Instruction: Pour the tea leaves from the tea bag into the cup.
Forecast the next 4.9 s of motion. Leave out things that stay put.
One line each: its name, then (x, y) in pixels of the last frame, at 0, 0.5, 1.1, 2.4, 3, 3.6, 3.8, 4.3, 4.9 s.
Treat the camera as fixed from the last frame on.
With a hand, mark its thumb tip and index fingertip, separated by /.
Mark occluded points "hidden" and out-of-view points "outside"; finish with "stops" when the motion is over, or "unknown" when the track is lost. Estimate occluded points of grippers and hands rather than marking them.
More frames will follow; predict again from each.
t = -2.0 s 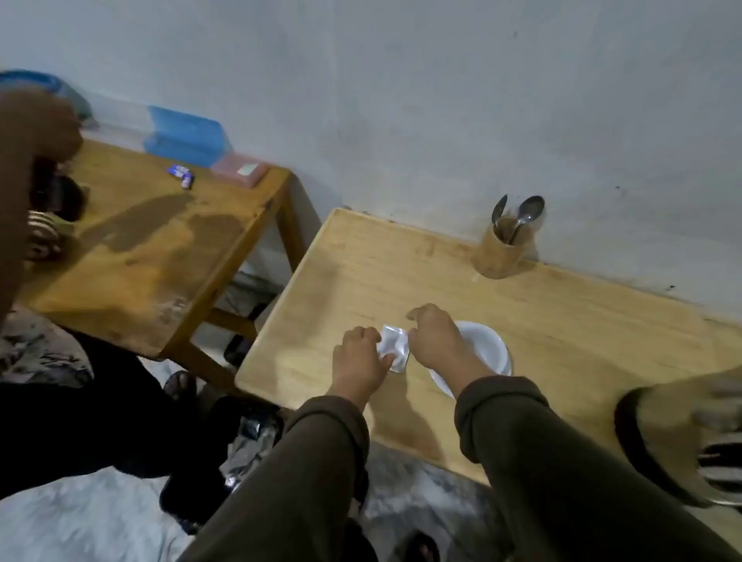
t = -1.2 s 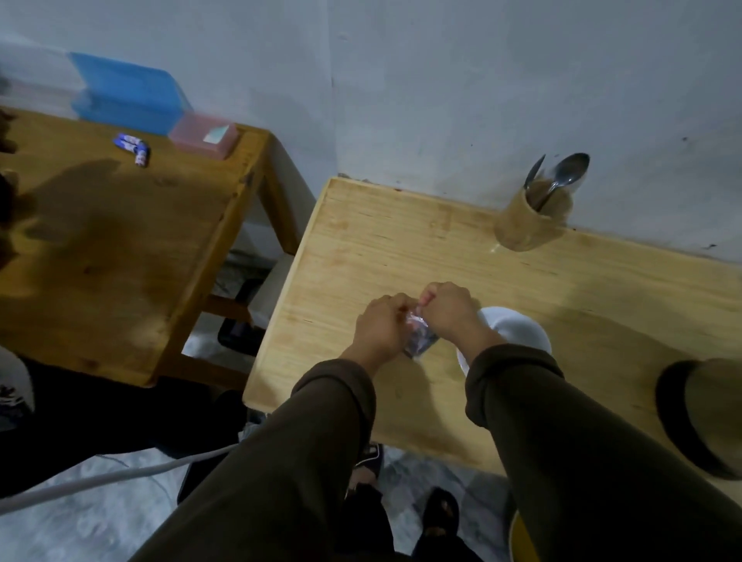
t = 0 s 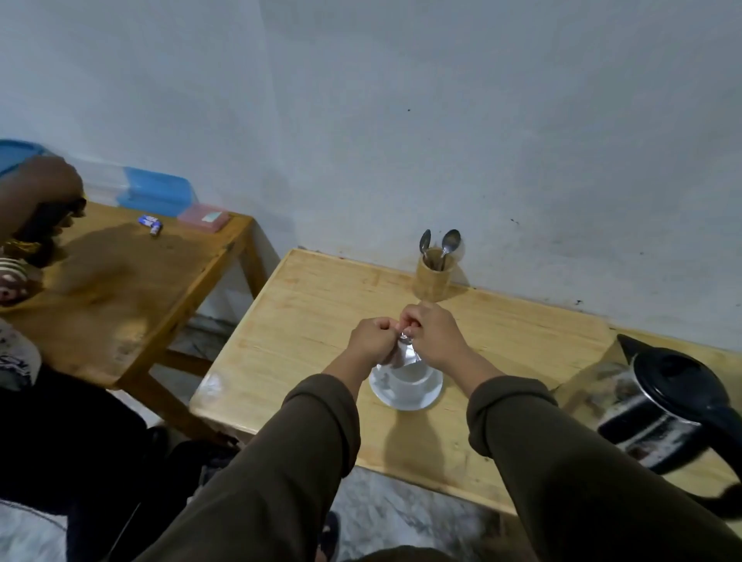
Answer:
left hand: (396, 332)/(403, 342) (382, 323)/(395, 330) (394, 339)/(398, 347) (398, 328)/(399, 344) (405, 328)/(402, 342) (396, 331)/(394, 344) (398, 330)/(397, 342) (399, 335)/(396, 342) (394, 359)/(390, 354)
right hand: (412, 330)/(404, 333) (415, 349)/(411, 352) (417, 357)/(409, 359) (417, 350)/(422, 354) (419, 347)/(423, 350) (417, 353)/(422, 353) (416, 351)/(419, 356) (421, 351)/(419, 353) (435, 355)/(416, 331)

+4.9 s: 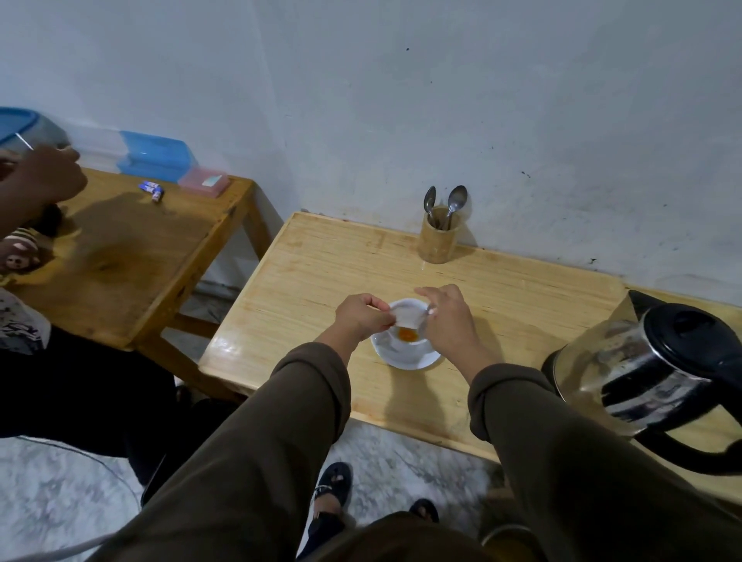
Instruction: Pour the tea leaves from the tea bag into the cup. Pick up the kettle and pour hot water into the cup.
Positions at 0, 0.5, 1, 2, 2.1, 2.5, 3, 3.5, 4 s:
silver foil tea sachet: (409, 315) (377, 305) (341, 330) stops
steel electric kettle with black handle: (640, 373) (640, 373) (640, 373) (640, 373) (640, 373) (640, 373) (630, 367) (602, 362) (522, 348)
left hand: (395, 320)/(390, 314) (362, 317)/(363, 315) (325, 338)/(329, 344) (407, 405)/(390, 384) (416, 409)/(396, 394) (418, 415)/(393, 394) (419, 392)/(387, 365) (405, 346)/(370, 324) (395, 340)/(387, 343)
right hand: (436, 315)/(418, 291) (383, 323)/(388, 320) (336, 342)/(335, 351) (504, 368)/(499, 341) (555, 379)/(553, 351) (684, 430)/outside (736, 430)/outside (710, 395)/(704, 373) (595, 341)/(587, 325)

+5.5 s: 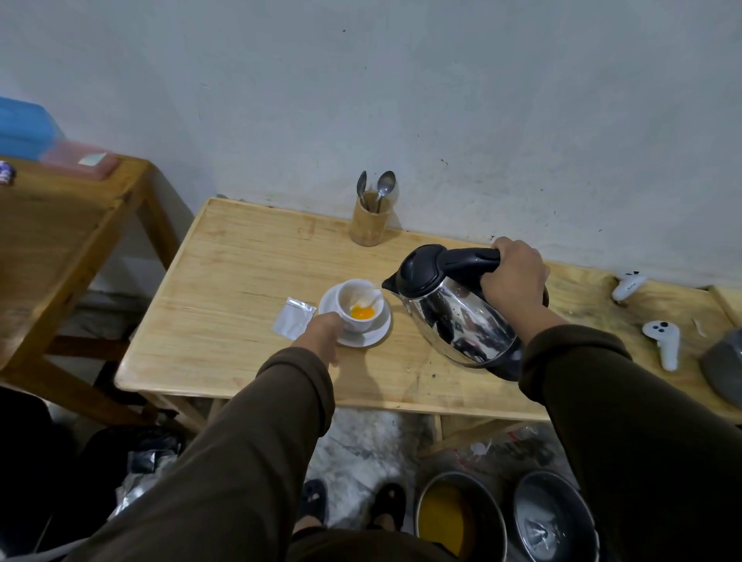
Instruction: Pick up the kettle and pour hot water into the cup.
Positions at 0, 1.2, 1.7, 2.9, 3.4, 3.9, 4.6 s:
steel electric kettle with black handle: (452, 307) (456, 308) (458, 309) (483, 307) hidden hidden (553, 326)
right hand: (496, 273)/(492, 259) (502, 272)/(497, 260) (502, 273)/(499, 260) (550, 305)/(545, 287) unknown

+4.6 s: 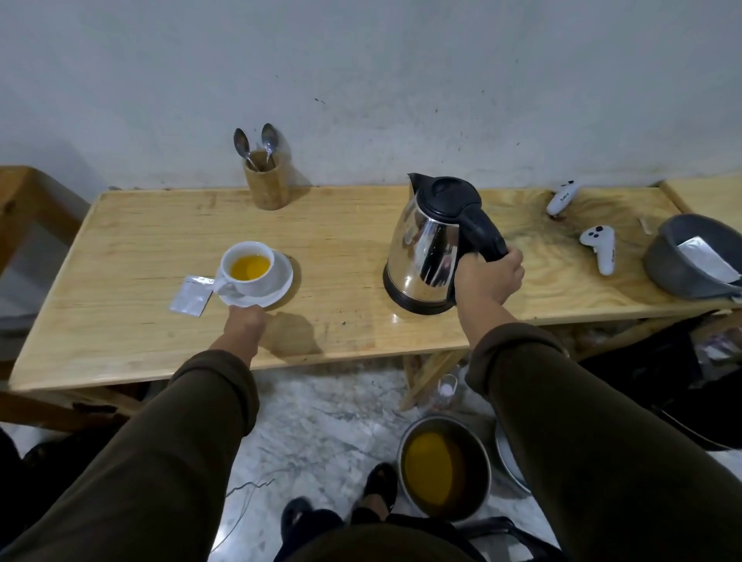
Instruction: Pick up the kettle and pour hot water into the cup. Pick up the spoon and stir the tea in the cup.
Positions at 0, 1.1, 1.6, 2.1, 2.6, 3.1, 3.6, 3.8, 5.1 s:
steel electric kettle with black handle: (431, 246) hidden (427, 226) stops
metal spoon: (248, 158) (248, 158) (248, 157) (253, 156) (241, 123) (249, 225) (256, 237) (257, 244) (245, 252)
left hand: (260, 309)/(254, 309) (207, 273)/(220, 283) (223, 276)/(227, 284) (223, 280)/(225, 285) (224, 280)/(234, 282) (224, 285)/(231, 290) stops
right hand: (468, 260)/(501, 249) (250, 157)/(253, 159) (247, 155)/(251, 161) (251, 153)/(255, 159) (246, 125)/(245, 119) (247, 219)/(234, 214) (254, 223)/(257, 239) (250, 233)/(253, 239) (241, 233)/(254, 250)

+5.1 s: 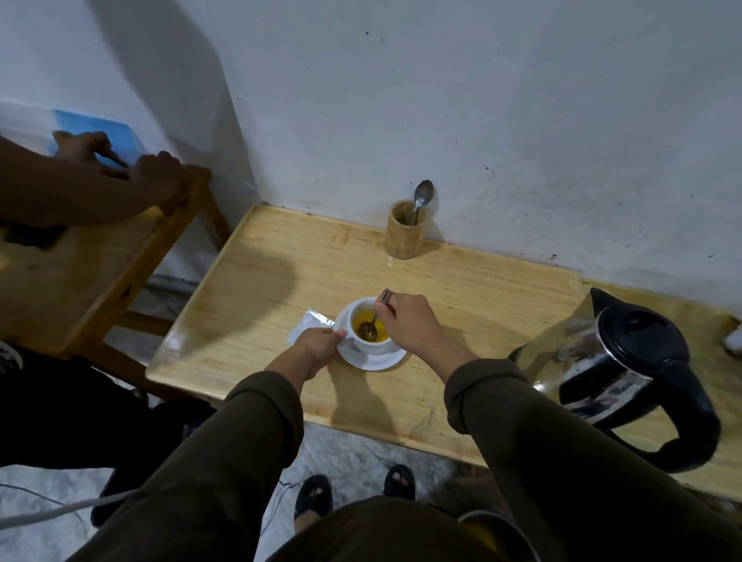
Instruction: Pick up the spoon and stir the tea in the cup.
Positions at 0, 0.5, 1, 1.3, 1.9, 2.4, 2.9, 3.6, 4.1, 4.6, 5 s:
right hand: (381, 299)/(386, 315) (381, 302)/(378, 309) (382, 299)/(377, 302) (379, 295)/(383, 309) (384, 296)/(384, 301) (379, 301)/(381, 308) (379, 304)/(380, 311) (382, 302)/(378, 306) (382, 303)/(378, 308) (384, 301)/(381, 307) (379, 303)/(383, 314)

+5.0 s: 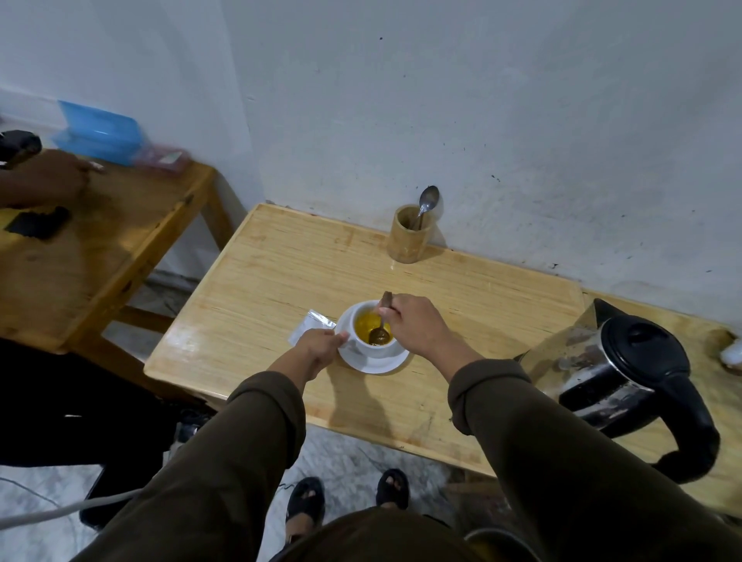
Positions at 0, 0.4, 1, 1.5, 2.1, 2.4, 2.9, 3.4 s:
metal spoon: (383, 317) (378, 315) (376, 318) (389, 347) (393, 377) (434, 376) stops
right hand: (383, 307)/(386, 318) (379, 311)/(372, 312) (377, 316)/(369, 314) (383, 356)/(380, 347) (390, 401)/(402, 393) (428, 396)/(434, 390) (429, 389)/(433, 386) (424, 385)/(436, 389)

